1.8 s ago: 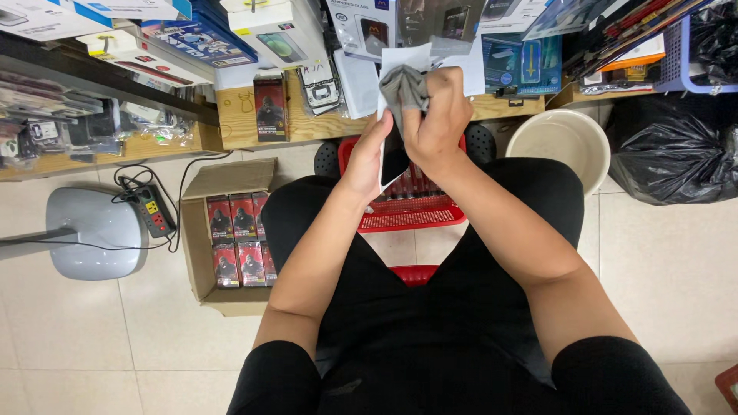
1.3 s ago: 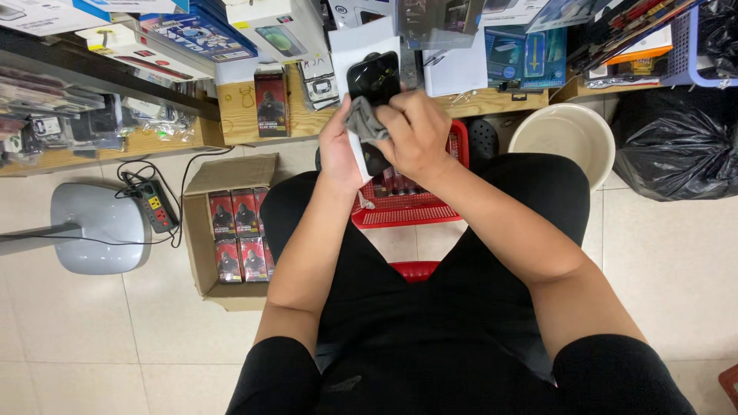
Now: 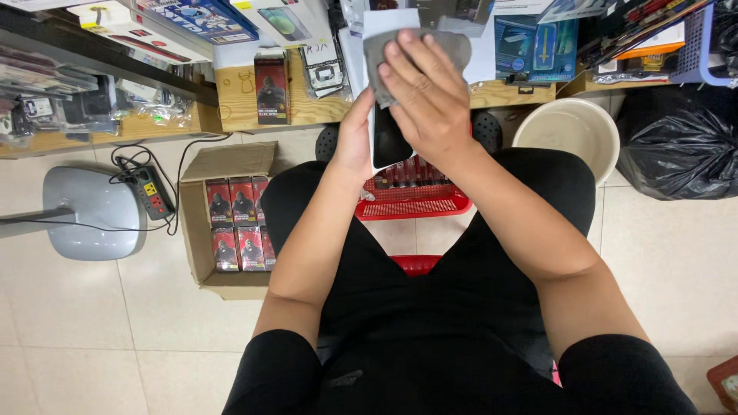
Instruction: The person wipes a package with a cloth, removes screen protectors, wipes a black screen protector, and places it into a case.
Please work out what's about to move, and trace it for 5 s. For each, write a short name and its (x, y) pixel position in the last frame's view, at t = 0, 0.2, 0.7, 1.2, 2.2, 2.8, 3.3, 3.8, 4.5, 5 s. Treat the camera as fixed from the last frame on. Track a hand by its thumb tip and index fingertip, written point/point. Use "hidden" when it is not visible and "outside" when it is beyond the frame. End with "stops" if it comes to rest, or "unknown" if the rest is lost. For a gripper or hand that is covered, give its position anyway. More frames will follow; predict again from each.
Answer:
gray cleaning cloth: (413, 58) (402, 66) (392, 64) (391, 75) (366, 154) (423, 92) (420, 81) (403, 86) (357, 142) (399, 94)
black screen protector: (390, 121) (385, 124) (380, 111) (373, 119) (316, 71) (369, 93) (399, 114) (393, 124) (349, 78) (392, 118)
white paper sleeve: (376, 86) (372, 86) (358, 73) (353, 66) (289, 49) (346, 59) (387, 83) (377, 83) (312, 45) (378, 59)
left hand: (379, 85)/(410, 73) (372, 87)/(401, 69) (359, 84)/(394, 55) (350, 86)/(382, 69) (276, 57)/(331, 29) (339, 72)/(392, 56) (394, 92)/(415, 73) (387, 96)/(408, 80) (319, 74)/(352, 45) (373, 87)/(408, 77)
right hand: (380, 83)/(383, 65) (379, 93)/(372, 80) (406, 82)/(391, 64) (374, 108)/(363, 94) (374, 140)/(370, 141) (443, 57)/(441, 44) (419, 63)/(436, 59) (406, 71)/(416, 66) (357, 140)/(366, 124) (403, 77)/(412, 75)

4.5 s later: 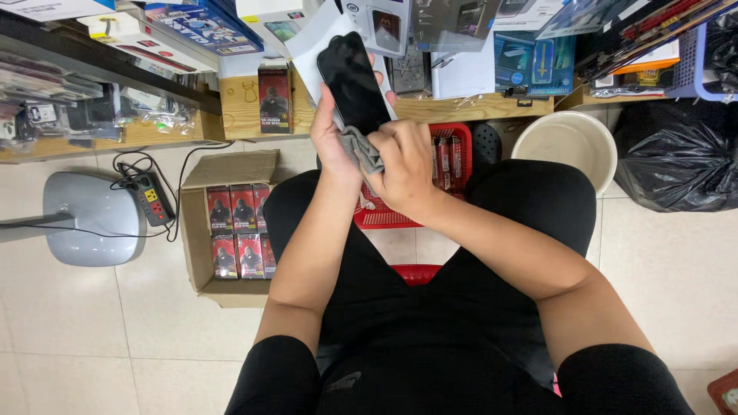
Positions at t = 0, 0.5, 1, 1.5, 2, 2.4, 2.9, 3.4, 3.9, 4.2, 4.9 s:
gray cleaning cloth: (362, 152) (404, 107) (426, 86) (428, 88) (376, 140) (416, 88) (368, 132) (406, 129) (443, 68) (449, 61) (375, 131)
black screen protector: (355, 90) (396, 130) (404, 123) (396, 117) (337, 87) (388, 111) (380, 95) (339, 90) (364, 96) (393, 110) (346, 87)
white paper sleeve: (319, 58) (384, 72) (388, 75) (371, 76) (297, 45) (369, 72) (355, 68) (303, 61) (334, 66) (371, 71) (309, 59)
left hand: (326, 86)/(359, 58) (378, 99)/(412, 90) (386, 106)/(393, 89) (367, 103)/(381, 90) (294, 75)/(356, 52) (370, 88)/(400, 76) (352, 83)/(398, 70) (301, 68)/(357, 43) (327, 73)/(382, 55) (371, 82)/(407, 72) (310, 70)/(364, 52)
right hand: (362, 151)/(371, 135) (409, 90)/(418, 89) (431, 66)/(444, 70) (433, 68)/(445, 71) (392, 137)/(391, 121) (423, 68)/(432, 72) (372, 124)/(379, 116) (419, 110)/(433, 112) (451, 66)/(463, 45) (439, 69)/(452, 51) (352, 165)/(337, 152)

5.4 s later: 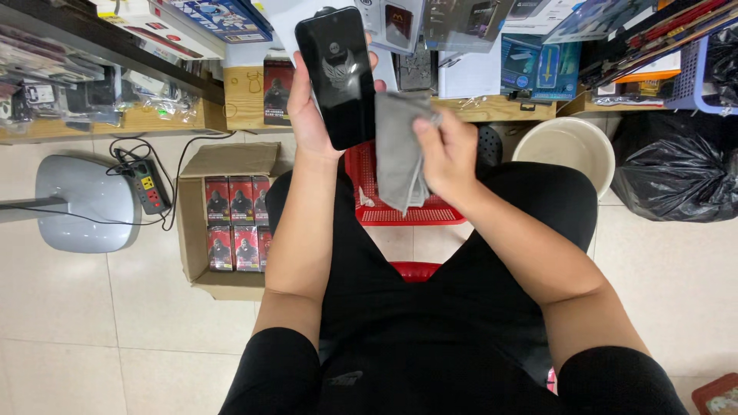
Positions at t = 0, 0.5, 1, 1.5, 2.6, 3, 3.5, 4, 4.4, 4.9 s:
gray cleaning cloth: (401, 148) (472, 73) (472, 72) (465, 75) (457, 80) stops
black screen protector: (338, 78) (364, 86) (370, 82) (370, 87) (374, 92) (375, 92) (373, 91) (373, 89) (377, 92) (371, 89)
white paper sleeve: (297, 40) (332, 42) (335, 47) (334, 47) (341, 52) (340, 52) stops
left hand: (298, 54)/(351, 29) (324, 60)/(389, 38) (332, 60)/(394, 40) (328, 62)/(397, 48) (339, 65)/(399, 47) (339, 68)/(400, 51) (340, 66)/(397, 45) (341, 66)/(393, 39) (344, 71)/(396, 47) (339, 66)/(390, 40)
right hand: (421, 120)/(416, 126) (515, 35)/(493, 32) (514, 33)/(492, 34) (505, 35)/(484, 33) (492, 39)/(474, 41) (492, 39)/(473, 43) (490, 39)/(471, 44) (489, 37)/(470, 42) (488, 39)/(470, 44) (493, 36)/(473, 37)

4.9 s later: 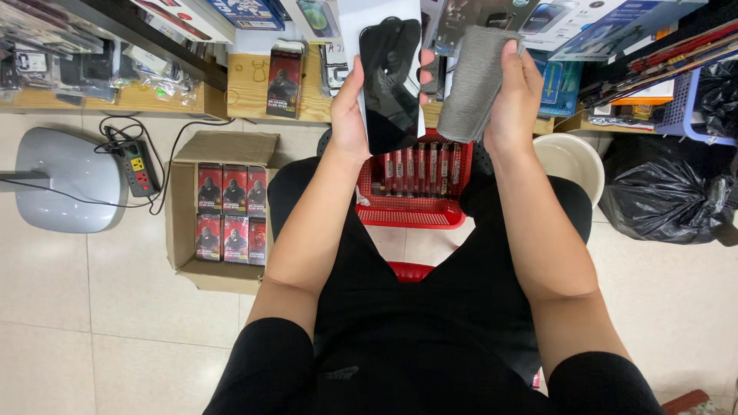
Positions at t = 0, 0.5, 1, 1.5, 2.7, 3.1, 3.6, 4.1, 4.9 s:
gray cleaning cloth: (473, 83) (590, 56) (558, 81) (532, 77) (575, 82) stops
black screen protector: (390, 85) (375, 78) (375, 79) (386, 85) (453, 66) (489, 57) (487, 60) (451, 71) (515, 41)
white paper sleeve: (359, 46) (340, 30) (346, 21) (361, 30) (384, 66) (374, 59) (389, 73) (396, 92) (421, 86)
left hand: (362, 59)/(413, 38) (340, 55)/(392, 34) (339, 56)/(390, 34) (354, 57)/(410, 37) (372, 66)/(384, 42) (366, 58)/(377, 48) (388, 65)/(391, 57) (395, 70)/(392, 52) (422, 84)/(420, 88)
right hand: (512, 44)/(492, 45) (620, 45)/(615, 52) (582, 79)/(586, 80) (567, 57)/(569, 59) (482, 72)/(438, 39) (528, 71)/(468, 46) (522, 75)/(456, 50) (459, 102)/(448, 35) (528, 49)/(522, 9)

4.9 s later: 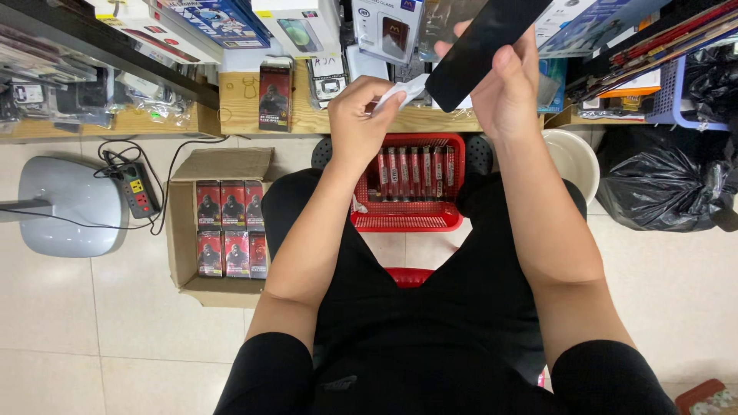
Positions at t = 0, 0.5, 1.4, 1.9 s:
black screen protector: (487, 46) (464, 47) (457, 59) (447, 69)
white paper sleeve: (400, 95) (398, 102) (407, 106) (414, 134)
left hand: (401, 93)/(400, 97) (405, 95)/(407, 93) (416, 102)/(419, 98) (421, 108)/(398, 124)
right hand: (498, 54)/(491, 15) (478, 42)/(481, 22) (439, 55)/(537, 5) (491, 41)/(483, 16)

